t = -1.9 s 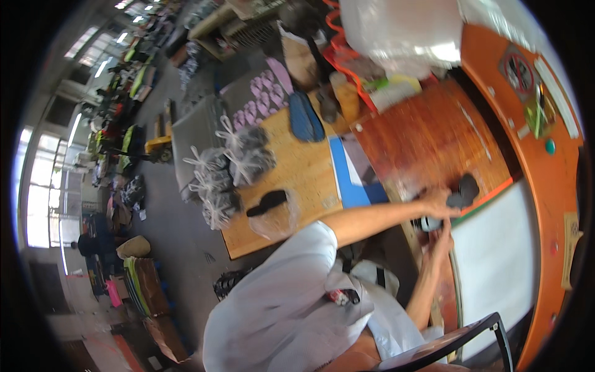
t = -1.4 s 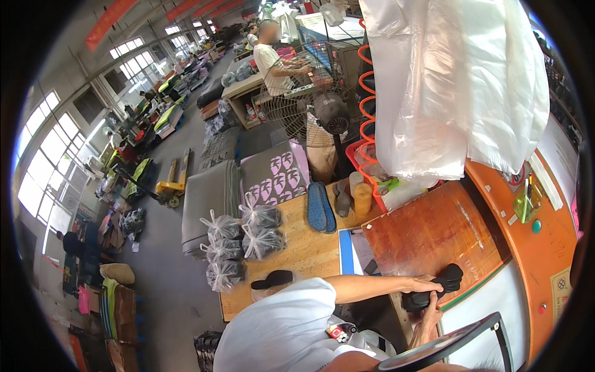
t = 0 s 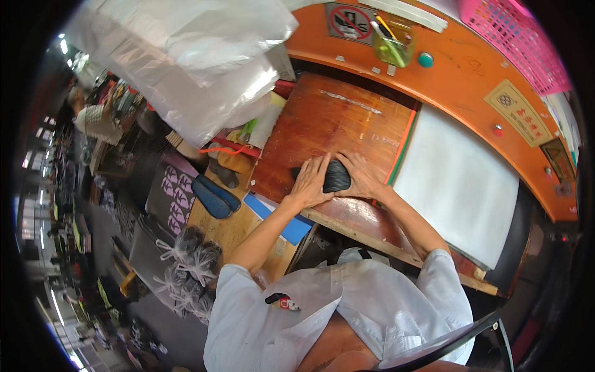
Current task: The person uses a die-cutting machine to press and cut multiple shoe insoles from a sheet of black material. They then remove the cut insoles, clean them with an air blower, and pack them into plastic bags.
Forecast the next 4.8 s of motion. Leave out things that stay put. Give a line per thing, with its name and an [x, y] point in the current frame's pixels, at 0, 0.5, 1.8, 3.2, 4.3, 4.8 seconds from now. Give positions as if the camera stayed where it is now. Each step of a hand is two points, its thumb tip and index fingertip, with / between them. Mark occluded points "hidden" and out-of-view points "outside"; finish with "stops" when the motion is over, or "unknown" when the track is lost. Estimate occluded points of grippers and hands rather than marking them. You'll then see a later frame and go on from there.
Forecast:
left hand: [335, 193]/[327, 151] [338, 189]/[327, 154] [343, 189]/[322, 154] [342, 193]/[318, 160] [345, 189]/[329, 153] [348, 191]/[330, 159]
right hand: [340, 193]/[341, 154] [344, 159]/[347, 148] [341, 159]/[346, 142] [344, 192]/[340, 148] [344, 160]/[347, 142] [343, 193]/[344, 155]

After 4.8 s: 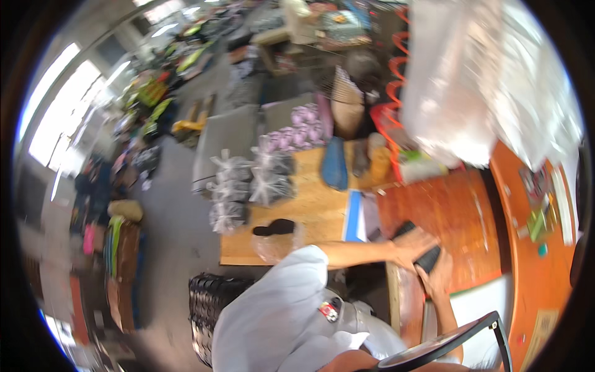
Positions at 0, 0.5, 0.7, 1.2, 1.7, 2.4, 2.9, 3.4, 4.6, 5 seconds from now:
stack of black insoles: [417, 246] [407, 236] [349, 249] [304, 258] [296, 259] [242, 285] [201, 297] [198, 290] [206, 285] [205, 279]
green air blow gun with orange hose: [409, 155] [409, 155] [409, 155] [407, 155] [406, 155] [227, 283] [196, 285] [193, 281] [197, 276] [205, 277]
left hand: [419, 270]/[436, 239] [405, 249]/[411, 221] [327, 236]/[361, 243] [277, 253]/[316, 248] [266, 256]/[305, 247] [223, 292]/[243, 273] [192, 308]/[203, 287] [187, 302]/[201, 279] [194, 296]/[207, 280] [210, 289]/[209, 277]
right hand: [416, 267]/[444, 247] [446, 227]/[454, 212] [419, 187]/[429, 177] [413, 173]/[407, 150] [399, 159]/[401, 146] [210, 262]/[215, 269] [179, 264]/[184, 267] [175, 259]/[180, 265] [181, 250]/[186, 253] [188, 251]/[190, 257]

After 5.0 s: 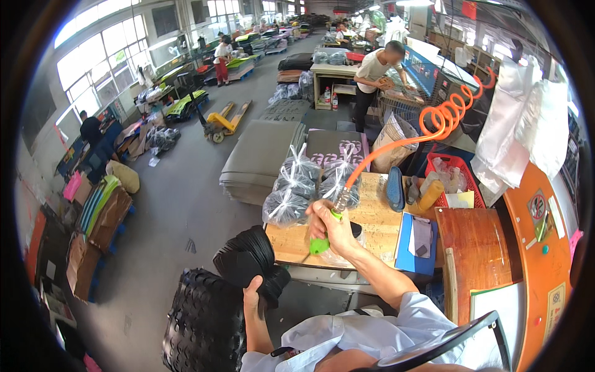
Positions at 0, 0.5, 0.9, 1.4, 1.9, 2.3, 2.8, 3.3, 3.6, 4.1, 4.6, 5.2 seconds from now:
stack of black insoles: [253, 264] [284, 270] [303, 282] [303, 283] [290, 279] [291, 269] [289, 265] [295, 257] [282, 246] [310, 254] [312, 260] [303, 260]
green air blow gun with orange hose: [323, 241] [335, 254] [339, 255] [350, 248] [342, 247] [348, 242] [347, 245] [366, 240] [372, 238] [374, 223] [351, 227] [360, 238]
left hand: [261, 276]/[254, 264] [278, 281]/[271, 254] [296, 292]/[296, 266] [299, 292]/[297, 270] [278, 285]/[287, 281] [276, 274]/[296, 262] [280, 270]/[291, 266] [284, 258]/[303, 251] [299, 260]/[294, 251] [294, 257]/[317, 242] [306, 257]/[326, 254] [292, 265]/[306, 244]
right hand: [317, 203]/[310, 213] [326, 212]/[320, 224] [333, 218]/[329, 228] [347, 213]/[342, 222] [342, 214]/[337, 222] [352, 205]/[345, 214] [355, 206]/[348, 213] [369, 206]/[362, 214] [381, 201]/[373, 208] [382, 188]/[372, 196] [359, 189]/[352, 198] [368, 203]/[363, 211]

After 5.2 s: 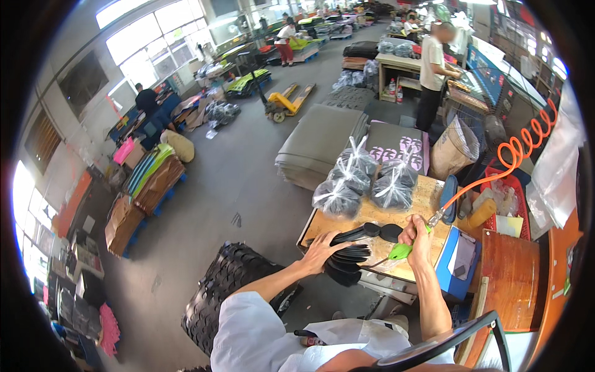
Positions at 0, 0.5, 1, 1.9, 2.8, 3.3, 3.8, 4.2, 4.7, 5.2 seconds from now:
stack of black insoles: [342, 258] [344, 250] [401, 256] [501, 273] [498, 274] [496, 275] [498, 275] [497, 274] [496, 276] [493, 277]
green air blow gun with orange hose: [403, 248] [445, 246] [495, 232] [502, 230] stops
left hand: [331, 260]/[349, 242] [346, 269]/[338, 262] [404, 279]/[402, 269] [487, 282]/[509, 260] [484, 286]/[506, 259] [494, 278]/[503, 262] [491, 288]/[509, 268] [490, 287]/[509, 270] [487, 289]/[506, 266] [488, 293]/[506, 268]
right hand: [419, 213]/[412, 220] [443, 240]/[450, 233] [494, 229]/[503, 220] [510, 277]/[514, 277] [488, 293]/[497, 287] [482, 296]/[489, 290] [487, 292]/[496, 286] [492, 292]/[513, 274] [491, 294]/[512, 279] [504, 288]/[511, 288]

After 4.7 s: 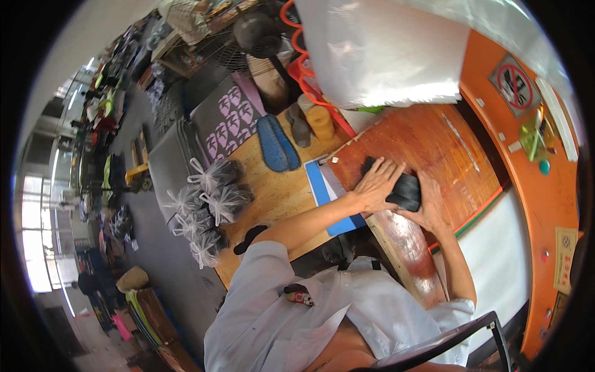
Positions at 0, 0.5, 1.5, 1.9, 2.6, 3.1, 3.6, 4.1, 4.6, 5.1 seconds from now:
stack of black insoles: [393, 185] [393, 185] [389, 187] [383, 188] [389, 189] [391, 185] [390, 192] [281, 245] [258, 261] [259, 254]
left hand: [394, 206]/[399, 162] [399, 208]/[402, 163] [394, 205]/[401, 164] [378, 203]/[386, 165] [394, 210]/[403, 163] [399, 205]/[403, 159] [396, 210]/[387, 167] [293, 244]/[284, 232] [261, 262]/[268, 255] [259, 256]/[265, 252]
right hand: [404, 209]/[421, 172] [419, 185]/[432, 170] [391, 206]/[412, 171] [393, 208]/[413, 173] [400, 208]/[413, 173] [417, 179]/[424, 165] [438, 174]/[426, 152] [310, 264]/[312, 234] [276, 261]/[283, 243] [273, 249]/[280, 237]

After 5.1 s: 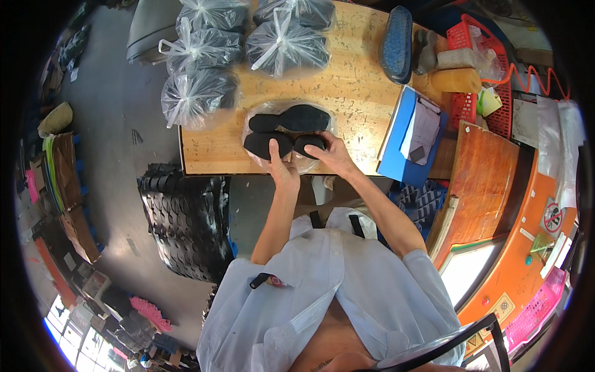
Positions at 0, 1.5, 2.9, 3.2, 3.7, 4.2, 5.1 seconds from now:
clear plastic bag: [288, 138] [292, 138] [297, 129] [289, 133] [290, 134] [295, 128] [301, 130]
left hand: [269, 143]/[272, 139] [284, 155]/[281, 155] [300, 127]/[297, 105] [282, 133]/[276, 115] [286, 131]/[275, 121] [313, 128]/[301, 104] [318, 151]/[308, 112]
right hand: [306, 148]/[312, 134] [314, 104]/[322, 95] [298, 100]/[300, 89] [273, 110]/[274, 100] [274, 97]/[272, 95] [305, 108]/[315, 104] [321, 112]/[328, 111]

